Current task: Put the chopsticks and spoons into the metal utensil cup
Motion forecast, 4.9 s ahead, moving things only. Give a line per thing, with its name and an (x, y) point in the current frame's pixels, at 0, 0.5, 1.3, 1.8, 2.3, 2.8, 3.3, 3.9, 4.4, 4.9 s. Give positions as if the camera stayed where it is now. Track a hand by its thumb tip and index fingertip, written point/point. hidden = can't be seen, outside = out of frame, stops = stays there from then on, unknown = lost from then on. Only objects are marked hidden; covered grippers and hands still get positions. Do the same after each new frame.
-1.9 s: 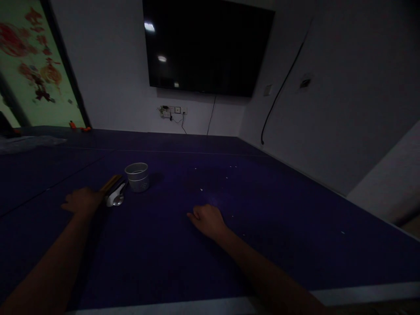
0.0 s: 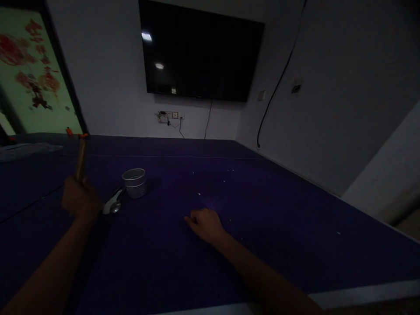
bundle of wooden chopsticks: (79, 175) (171, 202) (175, 209) stops
left hand: (89, 180)/(78, 180) (177, 199)/(176, 207) (180, 210)/(180, 197) (176, 214)/(183, 202) (173, 211)/(181, 204) (173, 214)/(182, 207) (172, 213)/(178, 202) (173, 211)/(174, 202) stops
right hand: (186, 218)/(192, 224) (185, 215)/(179, 201) (180, 227)/(171, 218) (180, 228)/(172, 224) (180, 226)/(173, 225) (177, 230)/(171, 216) (176, 229)/(170, 229) (175, 232)/(168, 228) (177, 230)/(169, 228) (177, 228)/(166, 220)

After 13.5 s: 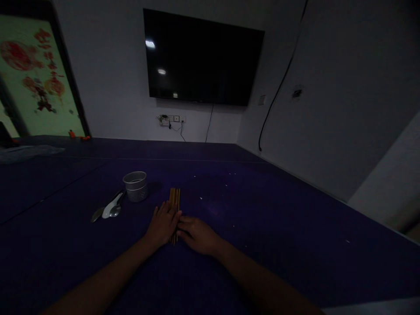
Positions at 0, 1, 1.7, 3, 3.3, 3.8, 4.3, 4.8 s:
bunch of white and metal spoons: (110, 207) (110, 207) (110, 207) (114, 203) stops
left hand: (179, 216)/(180, 210) (179, 215)/(179, 210) (147, 195)/(147, 193) (122, 198)/(111, 205) (123, 199)/(113, 205) (121, 199)/(115, 205) stops

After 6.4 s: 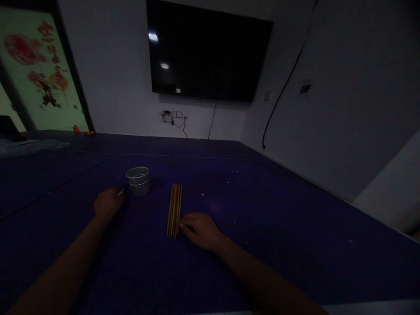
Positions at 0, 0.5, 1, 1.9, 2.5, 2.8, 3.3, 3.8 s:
bunch of white and metal spoons: (119, 193) (119, 194) (119, 194) (119, 193) (119, 194) (117, 192) (112, 186) (91, 172)
left hand: (124, 194)/(121, 196) (124, 194)/(121, 195) (124, 194)/(122, 195) (123, 196)/(121, 199) (124, 195)/(120, 201) (123, 193)/(118, 201) (116, 189)/(110, 195) (98, 174)/(97, 172)

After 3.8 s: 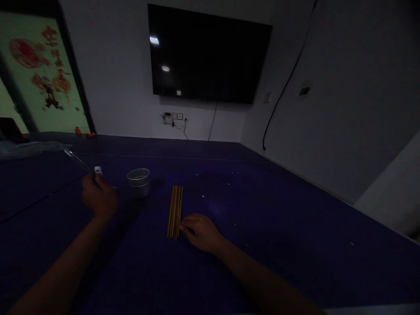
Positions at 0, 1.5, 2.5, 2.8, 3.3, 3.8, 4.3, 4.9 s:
bunch of white and metal spoons: (93, 174) (192, 213) (193, 212) (192, 212) stops
left hand: (99, 176)/(99, 174) (193, 213)/(200, 206) unknown
right hand: (181, 227)/(176, 229) (194, 212)/(188, 216) (196, 217)/(190, 218) (194, 214)/(189, 213) (194, 219)/(185, 215) (185, 222)/(183, 216) (186, 229)/(182, 220) (188, 224)/(185, 218)

